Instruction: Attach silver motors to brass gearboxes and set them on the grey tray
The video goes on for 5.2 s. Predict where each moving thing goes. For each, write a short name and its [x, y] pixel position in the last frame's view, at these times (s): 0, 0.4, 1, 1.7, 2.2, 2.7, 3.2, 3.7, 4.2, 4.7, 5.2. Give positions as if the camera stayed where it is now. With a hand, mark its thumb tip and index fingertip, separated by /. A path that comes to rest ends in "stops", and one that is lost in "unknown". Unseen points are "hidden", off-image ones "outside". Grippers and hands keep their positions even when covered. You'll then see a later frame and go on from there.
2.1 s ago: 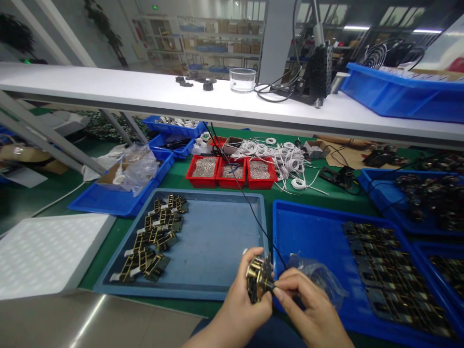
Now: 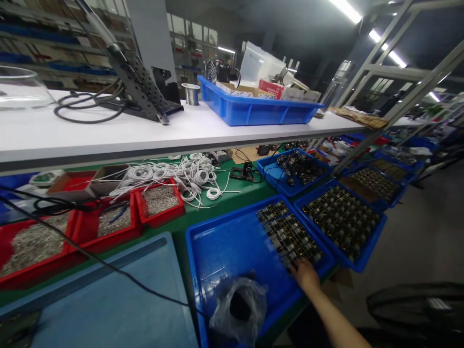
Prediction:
brass gearbox with silver motor: [296, 264] [261, 309] outside outside outside outside outside outside outside outside outside
right hand: [290, 265]/[292, 264] [273, 307]/[280, 311] outside outside outside outside outside outside outside outside outside

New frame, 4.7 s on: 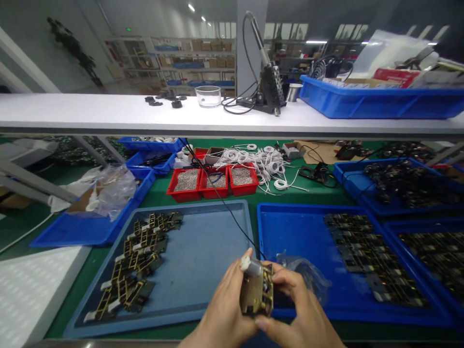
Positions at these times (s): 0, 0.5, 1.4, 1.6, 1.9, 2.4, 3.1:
brass gearbox with silver motor: [256, 287] [248, 289] [244, 301] [244, 300] [245, 296] [239, 278] [243, 280]
left hand: [257, 309]/[254, 255] [251, 293]/[244, 259] [234, 298]/[236, 277] [236, 302]/[239, 272] [248, 300]/[241, 271] [227, 265]/[247, 266] [240, 273]/[254, 269]
right hand: [260, 319]/[271, 282] [269, 308]/[263, 295] unknown

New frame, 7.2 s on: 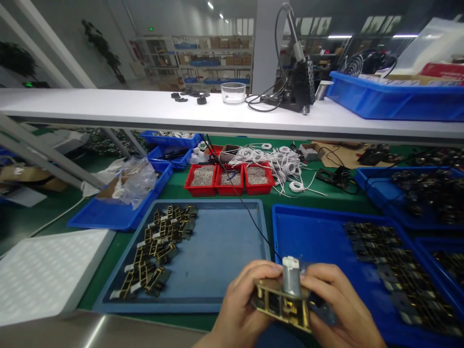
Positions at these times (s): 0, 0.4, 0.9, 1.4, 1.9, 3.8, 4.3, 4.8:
brass gearbox with silver motor: [284, 298] [288, 289] [288, 291] [300, 298] [310, 295] [268, 304] [244, 269] [253, 282]
left hand: [285, 308]/[284, 278] [276, 294]/[285, 280] [288, 297]/[287, 283] [296, 312]/[292, 290] [302, 318]/[297, 288] [278, 315]/[271, 269] [251, 275]/[251, 257] [250, 272]/[263, 273]
right hand: [304, 310]/[297, 284] [308, 335]/[292, 264] [310, 312]/[286, 272] [334, 310]/[301, 275] [338, 280]/[291, 283] unknown

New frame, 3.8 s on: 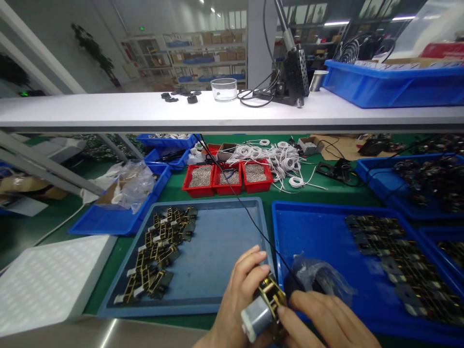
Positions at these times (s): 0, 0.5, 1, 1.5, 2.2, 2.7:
brass gearbox with silver motor: [266, 307] [243, 270] [253, 284] [253, 283] [266, 282] [263, 287]
small black plastic part: hidden hidden hidden [320, 284] [296, 290] [277, 294]
left hand: [277, 318]/[268, 271] [249, 278]/[250, 258] [249, 273]/[263, 273] [254, 271]/[265, 272] [282, 307]/[280, 279] [273, 305]/[279, 284]

